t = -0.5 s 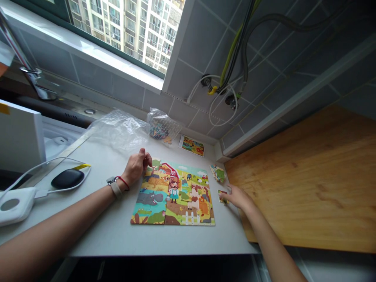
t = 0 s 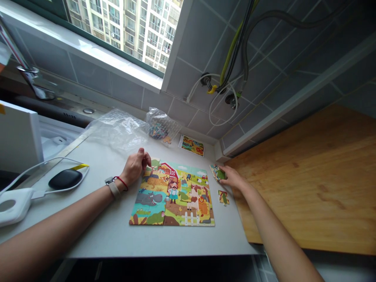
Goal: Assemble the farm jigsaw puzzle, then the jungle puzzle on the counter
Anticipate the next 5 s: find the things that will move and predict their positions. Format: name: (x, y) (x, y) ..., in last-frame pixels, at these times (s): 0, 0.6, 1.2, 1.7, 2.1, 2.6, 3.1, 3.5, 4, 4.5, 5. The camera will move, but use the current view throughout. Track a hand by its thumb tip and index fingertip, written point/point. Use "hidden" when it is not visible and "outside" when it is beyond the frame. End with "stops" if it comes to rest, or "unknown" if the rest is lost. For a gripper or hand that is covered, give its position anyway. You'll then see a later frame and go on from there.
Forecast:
green treetop corner puzzle piece: (219, 173) (203, 178) stops
pale blue sky and foliage puzzle piece: hidden hidden hidden (218, 170) (220, 173) (220, 174) (225, 195) stops
blue elephant-back puzzle piece: hidden hidden hidden hidden hidden hidden (218, 173) (218, 172) (219, 171) (184, 171) (179, 168)
left hand: (144, 147)/(150, 166) (144, 147)/(150, 166) (144, 147)/(150, 166) (144, 147)/(150, 166) (145, 148)/(151, 166) (145, 148)/(151, 166) (145, 148)/(151, 166) (145, 148)/(151, 167) (145, 148)/(151, 167) (146, 148)/(151, 167) (154, 154)/(151, 169)
right hand: (221, 181)/(217, 167) (205, 183)/(199, 175) (202, 180)/(202, 176) (203, 178)/(202, 173) (218, 176)/(217, 170) (221, 180)/(221, 172) (221, 187)/(225, 179) (219, 178)/(221, 172) (220, 176)/(221, 170) (187, 177)/(184, 167) (182, 175)/(180, 164)

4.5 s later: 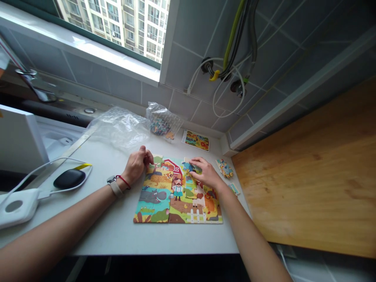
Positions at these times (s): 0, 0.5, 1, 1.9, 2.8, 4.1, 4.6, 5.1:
pale blue sky and foliage puzzle piece: (234, 190) (234, 190) (234, 190) (234, 190) (232, 191) (198, 188) stops
blue elephant-back puzzle piece: (188, 167) (183, 164) (181, 168) (182, 169) (184, 171) (188, 183) stops
left hand: (145, 145)/(152, 164) (154, 151)/(153, 166) (180, 175)/(185, 165) (176, 171)/(177, 167) (179, 175)/(180, 168) (182, 185)/(184, 180) stops
right hand: (191, 173)/(187, 163) (186, 171)/(183, 160) (184, 174)/(182, 162) (185, 189)/(184, 178) (231, 193)/(232, 185) (204, 193)/(199, 184) stops

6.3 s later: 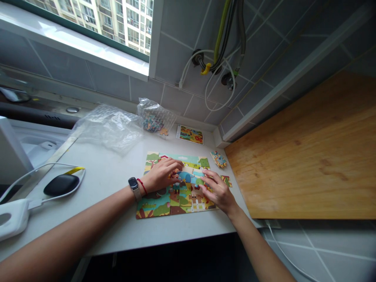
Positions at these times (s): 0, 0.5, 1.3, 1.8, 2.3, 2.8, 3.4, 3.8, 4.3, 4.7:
pale blue sky and foliage puzzle piece: (198, 177) (198, 162) (189, 163) (189, 164) (189, 163) (188, 163) (193, 162) stops
blue elephant-back puzzle piece: (185, 175) (182, 167) (179, 161) (182, 163) stops
left hand: (180, 178)/(180, 172) (177, 172)/(176, 167) (180, 169)/(185, 162) (183, 169)/(187, 167) (182, 169)/(187, 167) (181, 169)/(187, 167) (181, 167)/(188, 160) (172, 162)/(179, 154) (173, 170)/(180, 159) (176, 166)/(183, 155)
right hand: (203, 184)/(199, 178) (200, 169)/(197, 165) (194, 171)/(190, 164) (195, 170)/(191, 163) (195, 170)/(191, 163) (195, 170)/(190, 164) (205, 163)/(201, 160) (224, 157)/(220, 155) (218, 160)/(221, 155) (216, 162)/(221, 156)

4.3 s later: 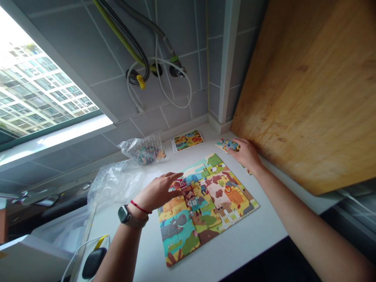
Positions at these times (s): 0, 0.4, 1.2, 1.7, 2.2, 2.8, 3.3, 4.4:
blue elephant-head puzzle piece: (231, 146) (230, 147) (208, 172) (205, 185) (203, 184) (203, 183) (204, 181) (204, 180)
left hand: (181, 191)/(184, 175) (179, 188)/(182, 171) (195, 187)/(200, 181) (200, 205)/(203, 197) (197, 192)/(201, 187) (198, 189)/(199, 189) (200, 189)/(202, 185) (199, 188)/(202, 184)
right hand: (228, 148)/(229, 141) (227, 152)/(227, 142) (213, 179)/(202, 168) (217, 191)/(206, 185) (216, 190)/(205, 188) (213, 192)/(204, 188) (236, 173)/(231, 170) (236, 205)/(229, 196)

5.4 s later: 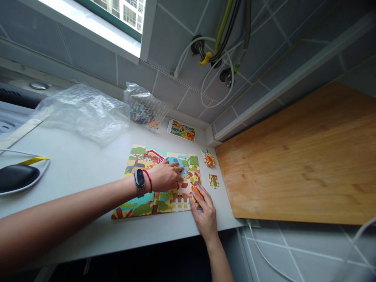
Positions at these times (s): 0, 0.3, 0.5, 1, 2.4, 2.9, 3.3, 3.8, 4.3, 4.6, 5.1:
left hand: (177, 186)/(180, 183) (178, 184)/(179, 182) (178, 184)/(179, 182) (177, 186)/(181, 182) (178, 184)/(180, 183) (185, 195)/(184, 193) unknown
right hand: (193, 200)/(191, 191) (193, 200)/(191, 192) (193, 200)/(191, 192) (193, 200)/(190, 192) (191, 194)/(187, 175) (194, 196)/(192, 183) (195, 196)/(192, 183) (206, 204)/(202, 194) (206, 208)/(199, 200) (197, 210)/(195, 196) (197, 211)/(193, 195)

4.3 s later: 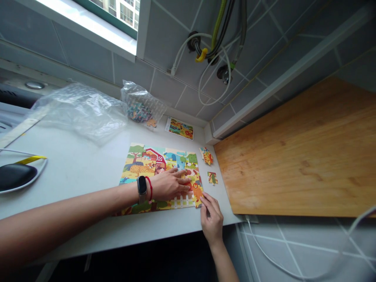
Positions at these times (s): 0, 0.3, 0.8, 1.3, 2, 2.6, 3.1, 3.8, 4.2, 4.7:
orange lion-face puzzle piece: (207, 157) (207, 157) (207, 157) (207, 157) (207, 157) (207, 157) (207, 157) (207, 158) (192, 191) (188, 194)
left hand: (181, 193)/(190, 190) (181, 196)/(190, 192) (185, 192)/(185, 190) (185, 192)/(187, 190) (184, 191)/(190, 191) (185, 192)/(188, 191) (183, 177)/(186, 170) (179, 163)/(181, 167) (180, 168)/(181, 171) (180, 170)/(180, 173)
right hand: (205, 205)/(198, 197) (196, 207)/(194, 193) (196, 207)/(191, 192) (199, 205)/(198, 194) (214, 208)/(207, 199) (211, 204)/(204, 199) (208, 168)/(211, 164) (208, 164)/(212, 157) (196, 197)/(194, 185) (192, 207)/(187, 196)

